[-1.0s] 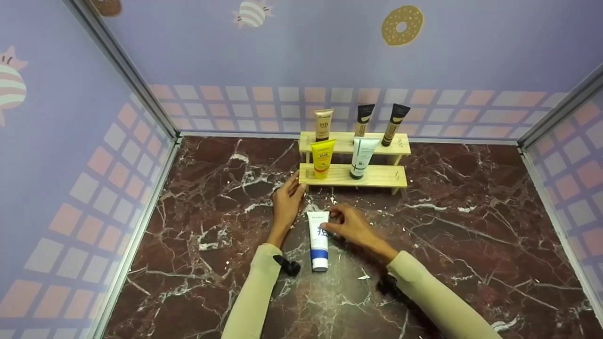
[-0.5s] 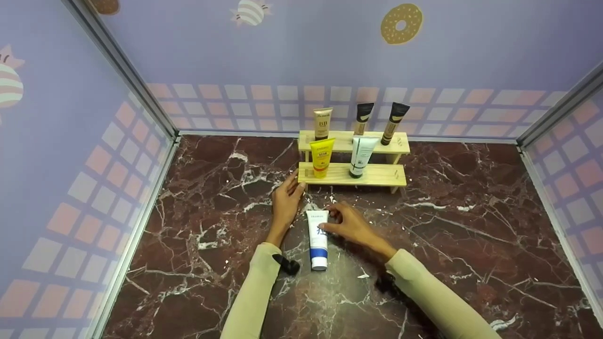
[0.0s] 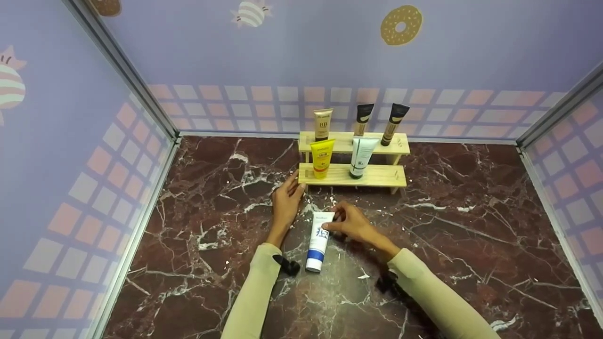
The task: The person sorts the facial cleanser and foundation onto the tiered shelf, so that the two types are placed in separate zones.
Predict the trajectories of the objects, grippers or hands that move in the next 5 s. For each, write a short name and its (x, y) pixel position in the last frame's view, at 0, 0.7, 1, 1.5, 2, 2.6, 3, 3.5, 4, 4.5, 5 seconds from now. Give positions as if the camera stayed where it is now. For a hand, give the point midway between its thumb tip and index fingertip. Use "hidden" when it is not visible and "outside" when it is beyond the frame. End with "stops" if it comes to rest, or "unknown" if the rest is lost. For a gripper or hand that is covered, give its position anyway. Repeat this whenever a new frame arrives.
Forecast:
white and blue facial cleanser tube: (318, 242) (327, 236) (330, 233) (336, 227) (344, 220) (353, 213) (358, 210) (363, 206) (368, 202) (377, 194) (384, 183)
right hand: (325, 217) (332, 211) (334, 210) (341, 206) (349, 201) (358, 195) (362, 193) (367, 191) (372, 187) (382, 179) (391, 167)

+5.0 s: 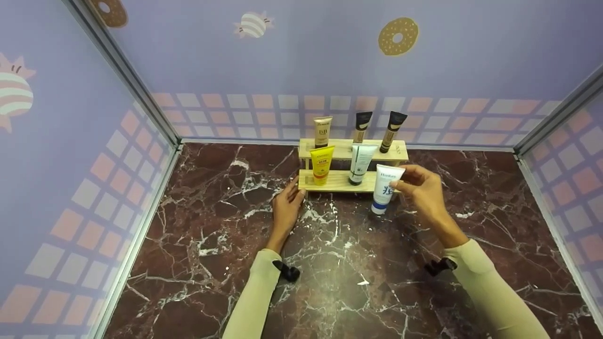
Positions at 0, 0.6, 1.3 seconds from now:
white and blue facial cleanser tube: (383, 189) (388, 176) (393, 167)
right hand: (389, 174) (394, 161) (399, 153)

